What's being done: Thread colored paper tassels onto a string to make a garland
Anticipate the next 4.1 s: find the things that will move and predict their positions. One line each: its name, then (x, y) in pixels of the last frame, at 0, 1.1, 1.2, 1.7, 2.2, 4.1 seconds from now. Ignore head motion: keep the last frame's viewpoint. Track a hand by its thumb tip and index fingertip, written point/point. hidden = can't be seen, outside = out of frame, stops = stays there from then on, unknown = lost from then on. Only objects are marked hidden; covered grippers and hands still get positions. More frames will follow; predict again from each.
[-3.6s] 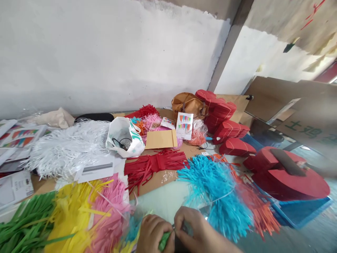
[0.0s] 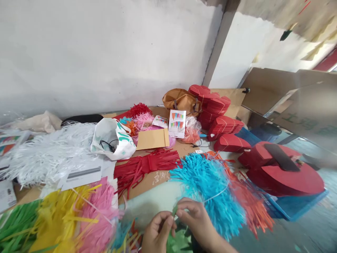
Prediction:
green paper tassel: (178, 240) (176, 233) (177, 233) (189, 229) (187, 213) (182, 222)
white garland string: (175, 217) hidden hidden hidden hidden (192, 192)
left hand: (171, 215)/(173, 223) (170, 222)/(173, 221) (172, 221)/(174, 220) (183, 213)/(181, 218) (185, 200)/(185, 205) (176, 204)/(175, 205)
right hand: (175, 211)/(173, 216) (177, 219)/(170, 223) (178, 218)/(171, 224) (184, 209)/(184, 217) (187, 198)/(187, 203) (196, 186)/(196, 193)

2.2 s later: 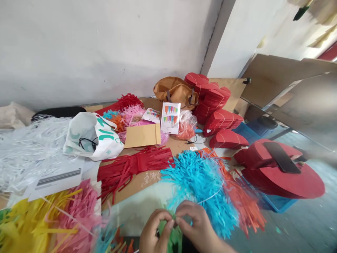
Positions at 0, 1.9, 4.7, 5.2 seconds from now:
stack of orange fringed paper: (240, 195) (240, 195) hidden (238, 165)
left hand: (172, 220)/(171, 223) (161, 222)/(162, 217) unknown
right hand: (174, 217)/(174, 222) (187, 196)/(186, 202) unknown

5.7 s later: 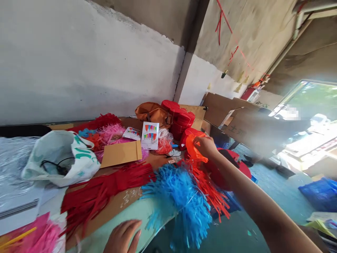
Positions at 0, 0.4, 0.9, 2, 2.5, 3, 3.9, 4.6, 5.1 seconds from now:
stack of orange fringed paper: (194, 147) (157, 193) (145, 199) (189, 180) stops
orange paper tassel: hidden hidden hidden (106, 223) (125, 235) (131, 228) (131, 228) (130, 225) (130, 225)
left hand: (138, 227)/(142, 217) (141, 200)/(143, 184) (127, 193)/(134, 182) (95, 229)/(108, 213) (129, 247)/(136, 233) (124, 246)/(129, 244) (120, 230)/(118, 235) (123, 237)/(127, 231) (119, 232)/(121, 237)
right hand: (197, 144)/(194, 144) (150, 178)/(147, 181) (154, 207)/(151, 194) unknown

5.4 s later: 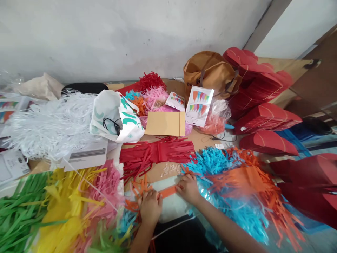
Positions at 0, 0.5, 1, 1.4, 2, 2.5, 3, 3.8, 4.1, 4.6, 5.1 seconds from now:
orange paper tassel: (167, 192) (167, 191) (169, 193) (170, 193) (167, 194) (168, 194) (170, 194) (168, 199) outside outside outside
left hand: (159, 194)/(158, 197) (164, 197)/(165, 193) (160, 199)/(163, 198) (158, 196)/(160, 199) (163, 200)/(168, 195) (164, 196)/(167, 197) (160, 197)/(161, 199) (165, 200)/(171, 200) (160, 250)/(168, 247) outside/(167, 250) (168, 235)/(173, 228)
right hand: (177, 186)/(180, 187) (172, 190)/(173, 192) (179, 189)/(177, 190) (180, 186)/(183, 188) (173, 191)/(173, 193) (173, 191)/(174, 194) (182, 187)/(183, 188) (173, 196)/(175, 199) outside/(170, 244) outside/(171, 248) (171, 230)/(174, 227)

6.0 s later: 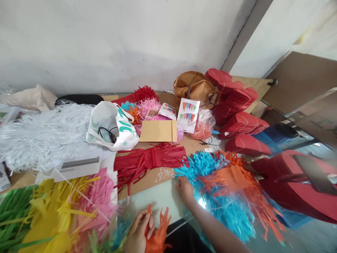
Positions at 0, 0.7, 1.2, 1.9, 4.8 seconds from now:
white garland string: (178, 226) (169, 243) (166, 251) (164, 235) (180, 234)
orange paper tassel: (157, 234) outside outside (154, 248) outside
left hand: (147, 211)/(153, 217) (162, 239)/(163, 235) (161, 249)/(163, 249) (164, 244)/(162, 234) outside/(157, 249)
right hand: (176, 181)/(175, 180) (166, 240)/(166, 233) (164, 249)/(166, 248) (164, 239)/(166, 241) (212, 214)/(211, 217)

